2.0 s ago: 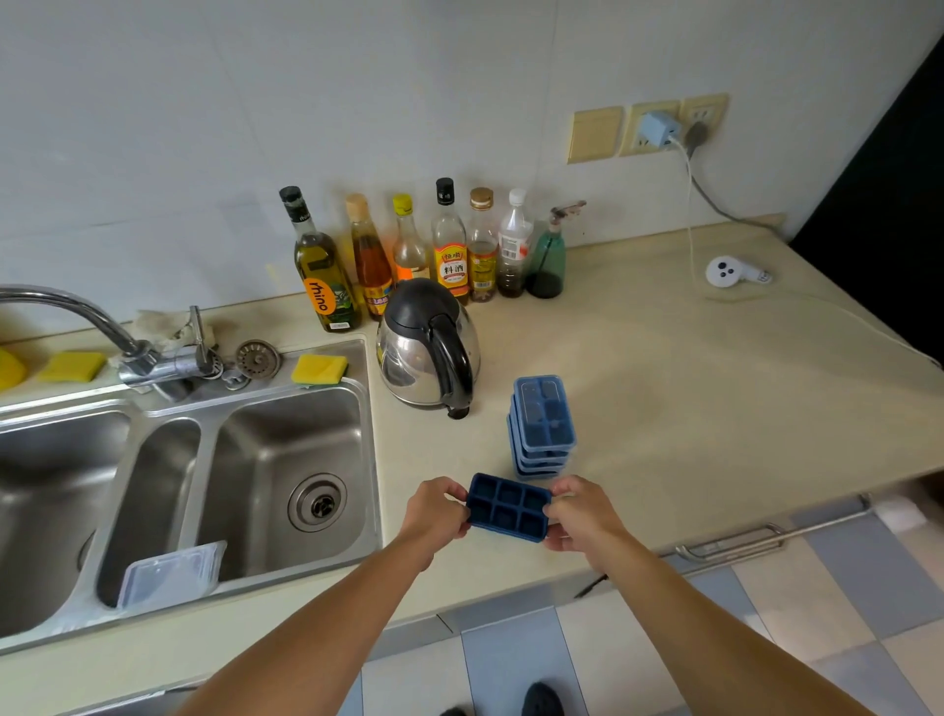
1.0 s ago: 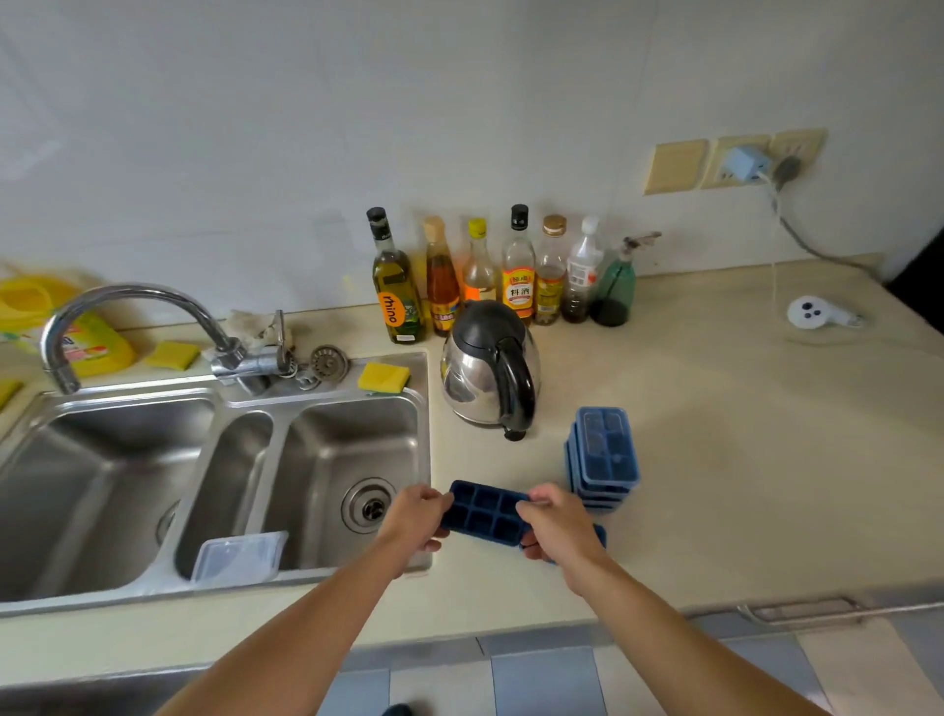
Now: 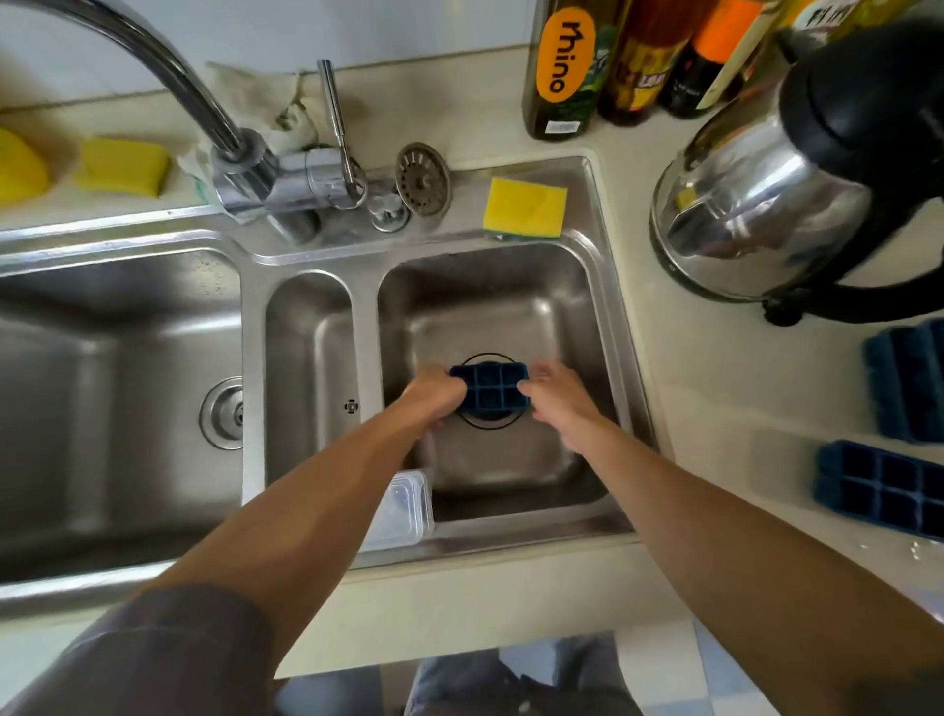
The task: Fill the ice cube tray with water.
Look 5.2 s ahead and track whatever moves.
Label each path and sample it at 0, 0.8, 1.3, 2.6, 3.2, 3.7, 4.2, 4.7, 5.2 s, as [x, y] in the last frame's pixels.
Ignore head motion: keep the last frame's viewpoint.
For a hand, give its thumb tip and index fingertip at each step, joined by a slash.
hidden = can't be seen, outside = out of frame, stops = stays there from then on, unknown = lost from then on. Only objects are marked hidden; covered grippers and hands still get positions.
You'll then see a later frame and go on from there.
steel kettle with black handle: [804, 185] [804, 185] [791, 189] [757, 479] [660, 444] [629, 436] [626, 439] [629, 442] [632, 446]
left hand: [455, 390]/[459, 392] [584, 331]/[603, 348] [619, 331]/[627, 351] [605, 463]/[635, 475] [555, 472]/[591, 502] [526, 465]/[567, 507] [521, 466]/[569, 514] [520, 470]/[570, 515] [531, 479]/[570, 505]
right hand: [521, 386]/[516, 377] outside outside/[913, 233] outside [819, 419]/[875, 533] [714, 369]/[779, 487] [695, 358]/[763, 478] [685, 361]/[756, 479] [695, 371]/[768, 486]

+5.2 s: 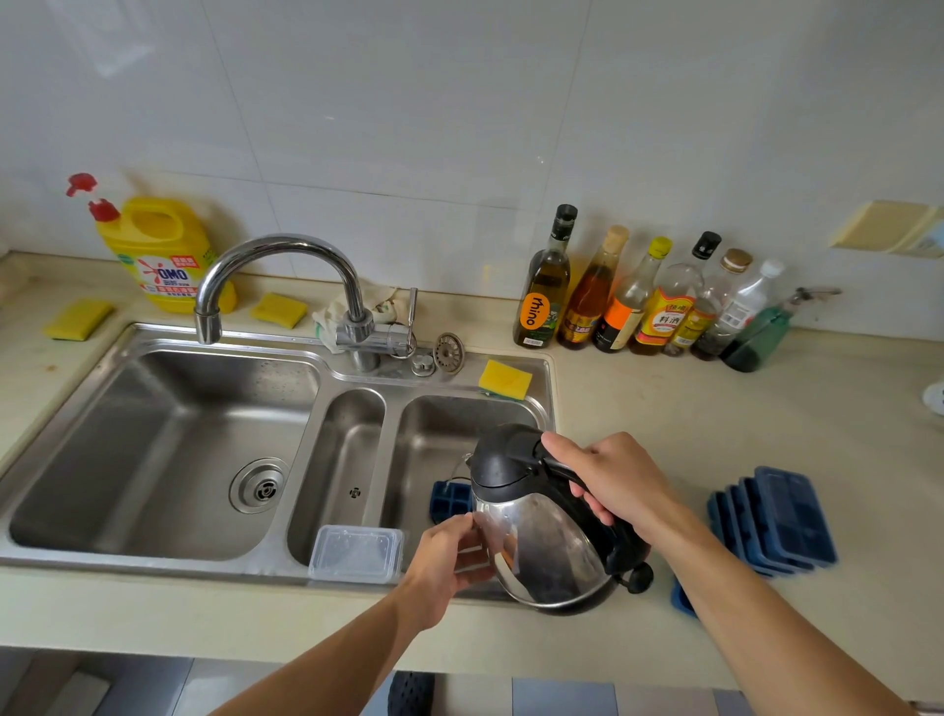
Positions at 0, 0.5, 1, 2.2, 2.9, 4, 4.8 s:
steel kettle with black handle: [541, 518] [543, 527] [554, 532] [583, 531] [576, 522] [584, 532] [567, 508]
left hand: [476, 523]/[496, 542] [473, 532]/[499, 547] [481, 531]/[513, 544] [507, 524]/[532, 536] [502, 516]/[532, 528] [506, 528]/[530, 539] [495, 501]/[518, 512]
right hand: [546, 432]/[576, 493] [546, 440]/[578, 505] [561, 445]/[594, 508] [599, 438]/[631, 505] [593, 426]/[621, 492] [599, 441]/[629, 506] [589, 416]/[616, 480]

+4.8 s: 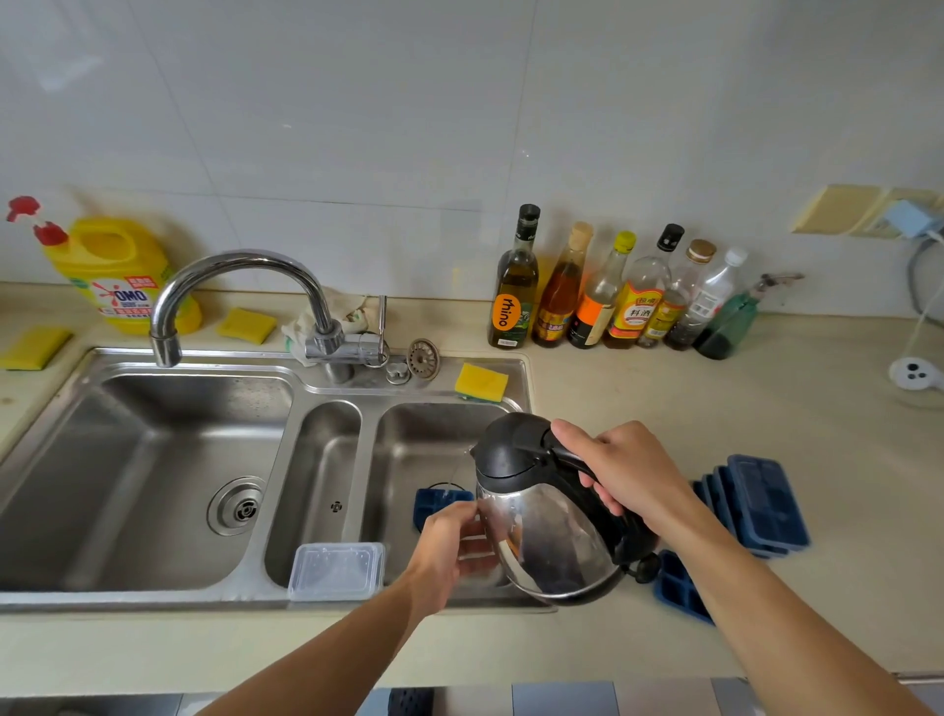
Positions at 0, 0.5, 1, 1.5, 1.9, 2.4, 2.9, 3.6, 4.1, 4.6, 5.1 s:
dark blue ice cube tray: [441, 505] [441, 505] [441, 505] [441, 505] [441, 505] [441, 505] [441, 505] [445, 507] [447, 501] [461, 475] [503, 463]
steel kettle with black handle: [546, 509] [580, 447] [608, 400] stops
clear plastic tray lid: [336, 571] [336, 571] [336, 571] [336, 571] [342, 568] [351, 563] [443, 498] [445, 507] [448, 502] [461, 475] [501, 461]
left hand: [473, 508]/[497, 518] [541, 436]/[546, 424] [589, 388]/[581, 376] [443, 445]/[444, 459] [305, 557]/[304, 570] [307, 550]/[307, 545] [409, 490]/[412, 478] [416, 492]/[416, 490] [421, 479]/[416, 493] [436, 427]/[435, 457] [484, 398]/[474, 429]
right hand: [557, 419]/[587, 482] [642, 406]/[634, 463] [666, 388]/[653, 427] [523, 442]/[536, 460] [400, 554]/[412, 565] [382, 557]/[397, 575] [476, 503]/[475, 504] [473, 509]/[471, 517] [474, 506]/[470, 517] [494, 455]/[506, 493] [506, 416]/[517, 450]

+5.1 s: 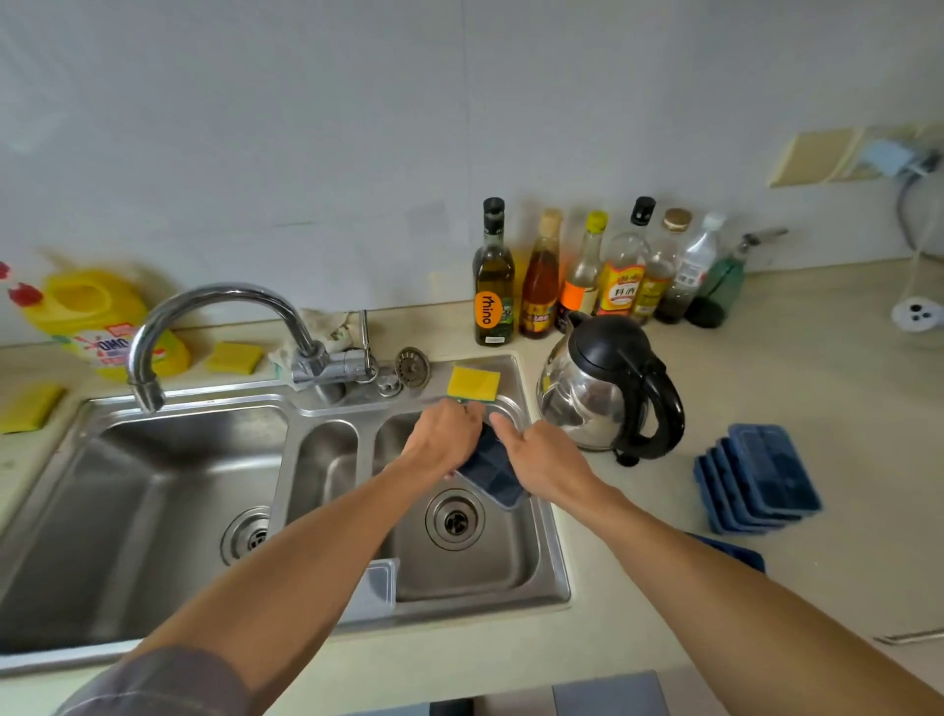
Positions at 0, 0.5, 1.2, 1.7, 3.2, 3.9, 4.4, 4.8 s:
dark blue ice cube tray: [494, 465] [470, 405] [684, 424] [768, 449] [784, 456] stops
dark blue ice cube tray: [730, 557] [730, 557] [730, 557] [730, 557] [450, 507] [447, 514] stops
clear plastic tray lid: [494, 462] [469, 402] [692, 421] [780, 448] hidden [787, 452] stops
left hand: [470, 401]/[465, 433] [455, 372]/[464, 401] [678, 379]/[671, 409] [759, 448]/[751, 445] [423, 500]/[424, 507] [436, 480]/[444, 488] [507, 470]/[516, 483] [511, 479]/[524, 490]
right hand: [493, 417]/[510, 448] [494, 363]/[490, 408] [718, 400]/[720, 411] [808, 443]/[804, 449] [474, 507]/[471, 506] [500, 456]/[505, 455] [672, 358]/[674, 375] [676, 380]/[649, 428]

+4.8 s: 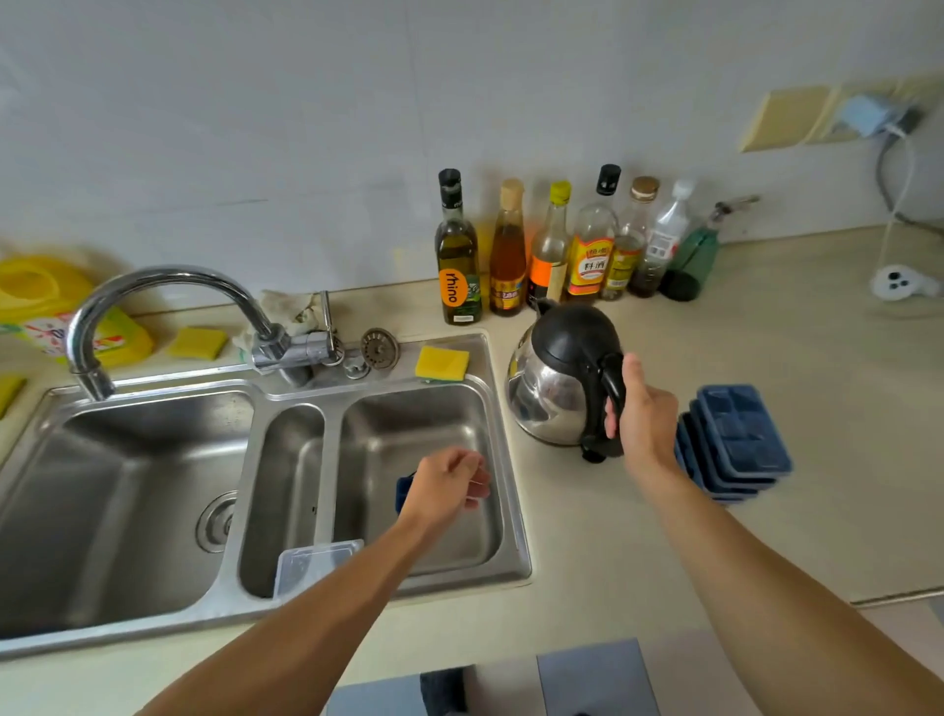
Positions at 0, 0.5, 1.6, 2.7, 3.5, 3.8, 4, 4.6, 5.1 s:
steel kettle with black handle: [566, 376] [557, 475] [485, 487] [478, 500] [489, 510] [501, 509] [508, 509] [521, 499] [519, 490]
left hand: [469, 459]/[483, 469] [479, 483]/[511, 502] [414, 506]/[448, 513] [406, 518]/[446, 531] [417, 525]/[458, 536] [426, 521]/[465, 532] [436, 521]/[470, 533] [451, 512]/[481, 525] [449, 502]/[481, 514]
right hand: [631, 355]/[605, 404] [616, 408]/[613, 477] [460, 402]/[500, 456] [449, 411]/[483, 468] [461, 419]/[502, 476] [475, 417]/[511, 478] [484, 415]/[518, 476] [503, 405]/[544, 463] [502, 393]/[542, 452]

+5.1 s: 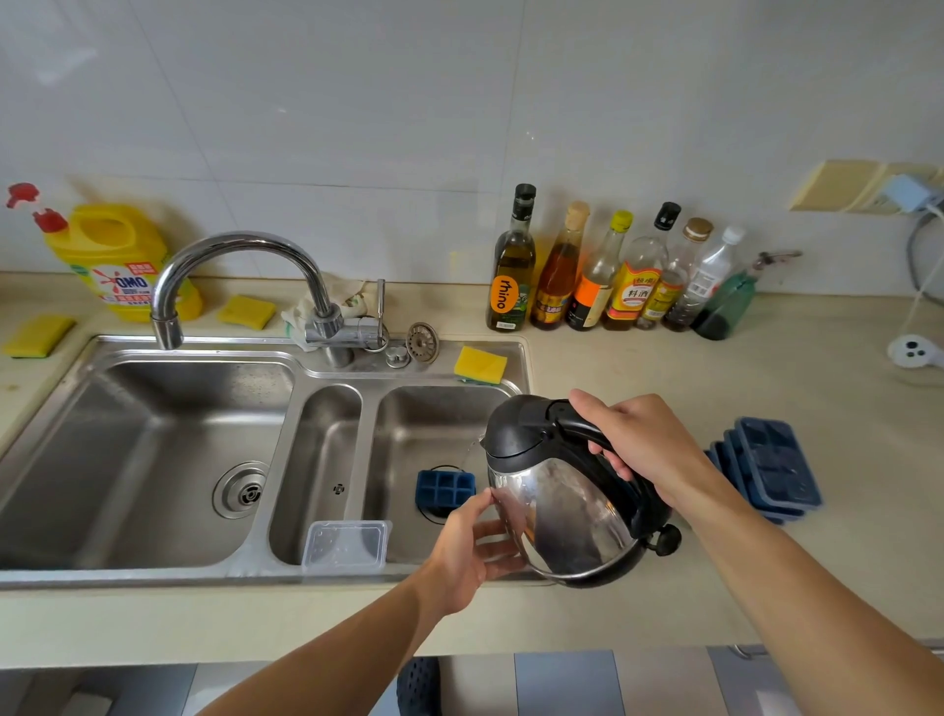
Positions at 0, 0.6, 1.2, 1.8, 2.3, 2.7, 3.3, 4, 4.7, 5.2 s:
steel kettle with black handle: [563, 490] [563, 491] [570, 499] [555, 488] [549, 471] [589, 431] [603, 396] stops
clear plastic tray lid: [347, 545] [347, 545] [347, 545] [347, 545] [347, 545] [347, 545] [347, 545] [343, 544] [443, 482] [444, 484]
left hand: [489, 494]/[516, 510] [486, 496]/[514, 511] [495, 504]/[521, 520] [480, 494]/[505, 507] [474, 471]/[500, 486] [559, 448]/[562, 428] [544, 415]/[540, 406] [299, 547]/[298, 546] [421, 494]/[418, 478] [413, 483]/[419, 482]
right hand: [573, 394]/[599, 455] [570, 393]/[593, 453] [579, 401]/[598, 463] [564, 392]/[587, 450] [582, 389]/[588, 450] [669, 397]/[651, 443] [667, 379]/[675, 378] [378, 541]/[392, 553] [471, 483]/[470, 486] [472, 487]/[474, 490]

